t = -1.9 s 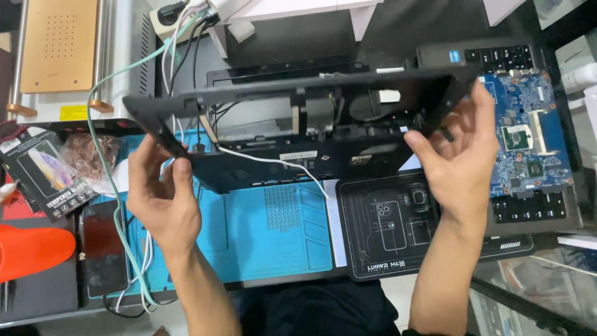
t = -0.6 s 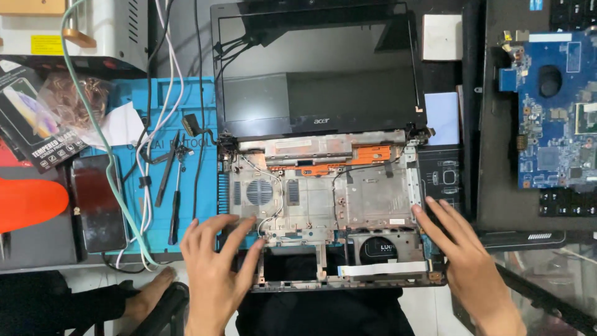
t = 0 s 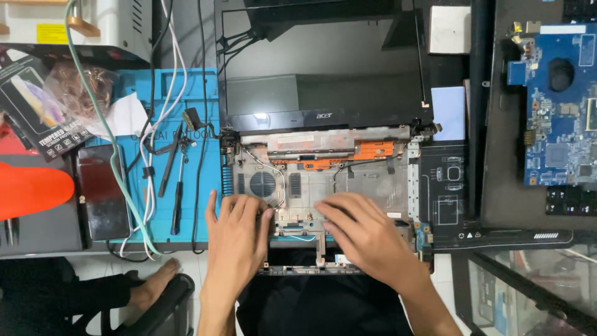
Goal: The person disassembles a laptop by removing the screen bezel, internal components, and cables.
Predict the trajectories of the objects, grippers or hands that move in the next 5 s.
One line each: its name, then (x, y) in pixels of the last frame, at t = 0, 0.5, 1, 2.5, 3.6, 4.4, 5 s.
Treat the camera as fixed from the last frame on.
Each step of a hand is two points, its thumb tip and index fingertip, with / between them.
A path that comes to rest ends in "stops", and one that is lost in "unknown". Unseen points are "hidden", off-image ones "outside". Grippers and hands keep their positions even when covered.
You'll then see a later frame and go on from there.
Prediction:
thin white antenna cable: (283, 185) (284, 189) (281, 198) (192, 170) (194, 185) (228, 237) (234, 211)
left hand: (270, 211)/(264, 211) (274, 229)/(269, 227) (298, 253)/(295, 245) (182, 175)/(196, 176) (183, 194)/(194, 179) (216, 246)/(218, 241) (157, 221)/(131, 191)
right hand: (328, 224)/(322, 202) (301, 223)/(294, 198) (299, 225)/(284, 198) (294, 222)/(289, 189) (292, 222)/(289, 188) (266, 242)/(258, 219) (283, 234)/(281, 215)

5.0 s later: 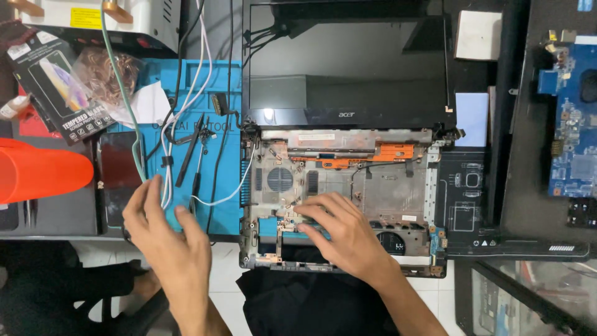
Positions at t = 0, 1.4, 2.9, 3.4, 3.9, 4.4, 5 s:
thin black antenna cable: (356, 171) (357, 177) (383, 189) (445, 203) (446, 205) (470, 206) (519, 166)
left hand: (179, 209)/(157, 178) (359, 245)/(352, 239) (388, 263)/(388, 257) (424, 316)/(414, 304) (427, 302)/(421, 288) (421, 327)/(409, 313) (327, 222)/(324, 217)
right hand: (302, 230)/(300, 211) (369, 233)/(368, 219) (382, 212)/(379, 197) (442, 208)/(423, 182) (447, 191)/(434, 169) (464, 198)/(457, 171) (488, 185)/(488, 159)

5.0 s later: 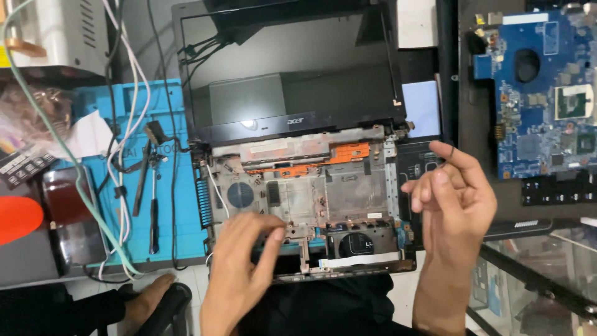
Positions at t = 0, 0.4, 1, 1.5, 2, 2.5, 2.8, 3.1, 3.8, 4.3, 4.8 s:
laptop bottom chassis: (303, 203) (303, 203) (303, 203) (303, 203) (303, 203) (303, 203) (303, 203) (303, 203) (303, 203) (302, 202) (303, 228)
Acer laptop screen with bezel: (287, 65) (287, 65) (293, 64) (291, 70) (275, 68) (287, 67) (291, 54) (289, 50) (275, 53) (276, 40) (276, 40)
thin black antenna cable: (448, 157) (445, 113) (440, 40) stops
black display cable with connector: (156, 133) (156, 133) (167, 130) (140, 127) (107, 171) (120, 141) (142, 118) (153, 105) (158, 102) (147, 98) (147, 98)
left hand: (280, 232)/(276, 228) (179, 149)/(174, 142) (190, 129)/(187, 121) (169, 134)/(171, 126) (153, 157)/(146, 138) (161, 140)/(156, 120) (181, 118)/(175, 102) (186, 113)/(183, 97) (144, 106)/(175, 102) (231, 223)/(218, 198) (202, 226)/(190, 206)
right hand: (436, 174)/(436, 146) (404, 124)/(399, 100) (390, 107)/(413, 66) (394, 122)/(423, 78) (391, 146)/(426, 94) (390, 138)/(415, 89) (387, 111)/(410, 68) (379, 107)/(399, 65) (373, 119)/(392, 87) (380, 207)/(406, 172) (396, 209)/(409, 179)

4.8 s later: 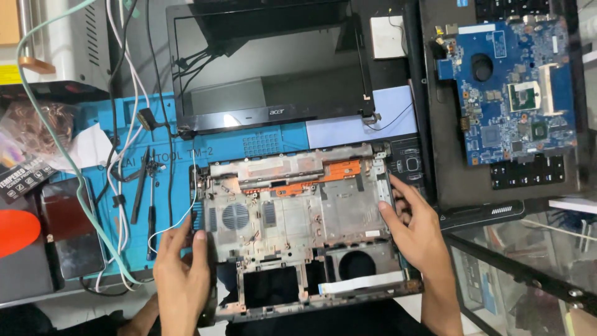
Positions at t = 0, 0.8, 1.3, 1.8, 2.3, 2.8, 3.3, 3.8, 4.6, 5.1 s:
laptop bottom chassis: (298, 229) (405, 159) (493, 104) (511, 96) (522, 90) stops
Acer laptop screen with bezel: (271, 63) (271, 63) (271, 63) (271, 63) (271, 63) (275, 56) (274, 83) (279, 113) stops
left hand: (200, 232)/(188, 215) (239, 124)/(250, 86) outside outside (243, 23)/(252, 15) (177, 108)/(170, 93) (175, 151)/(157, 132) (189, 177)/(177, 161) (268, 189)/(262, 158) (270, 190)/(265, 164)
right hand: (383, 206)/(392, 177) (506, 222)/(513, 186) (515, 203)/(534, 187) (512, 194)/(521, 193) (411, 178)/(415, 175) (361, 92)/(379, 59) (366, 134)/(385, 97) (369, 161)/(379, 131) (286, 193)/(292, 162) (280, 194)/(293, 163)

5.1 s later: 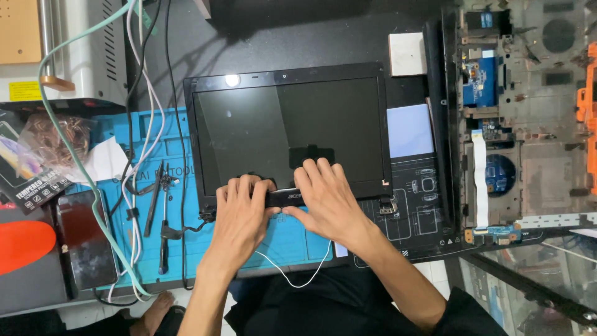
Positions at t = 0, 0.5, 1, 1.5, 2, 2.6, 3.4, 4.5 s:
left hand: (276, 208)/(272, 183) (290, 212)/(265, 190) (277, 213)/(264, 190) (259, 213)/(238, 190) (265, 218)/(235, 197) (267, 213)/(243, 192) (383, 172)/(368, 178) (368, 133)/(364, 116)
right hand: (286, 212)/(299, 181) (295, 213)/(301, 186) (303, 215)/(308, 192) (336, 206)/(352, 178) (335, 212)/(352, 179) (381, 155)/(393, 148) (404, 153)/(392, 144) (374, 142)/(390, 143)

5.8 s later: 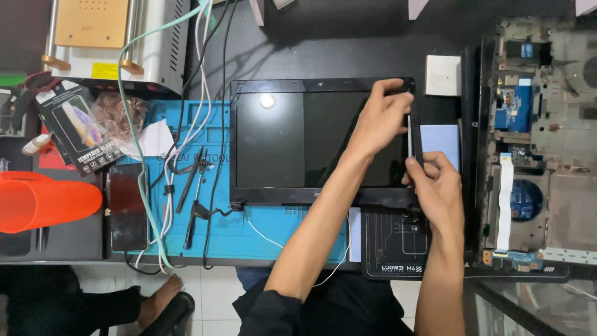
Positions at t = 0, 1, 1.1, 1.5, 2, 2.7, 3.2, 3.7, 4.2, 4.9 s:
left hand: (401, 96)/(396, 84) (282, 188)/(264, 189) (280, 188)/(264, 188) (238, 171)/(238, 167) (218, 164)/(216, 159) (225, 162)/(224, 160) (233, 178)/(223, 172) (232, 203)/(222, 182) (232, 202)/(221, 184) (237, 216)/(234, 202)
right hand: (409, 162)/(413, 163) (291, 215)/(291, 179) (295, 217)/(293, 188) (287, 216)/(297, 187) (262, 214)/(276, 183) (250, 210)/(258, 185) (250, 211)/(261, 187) stops

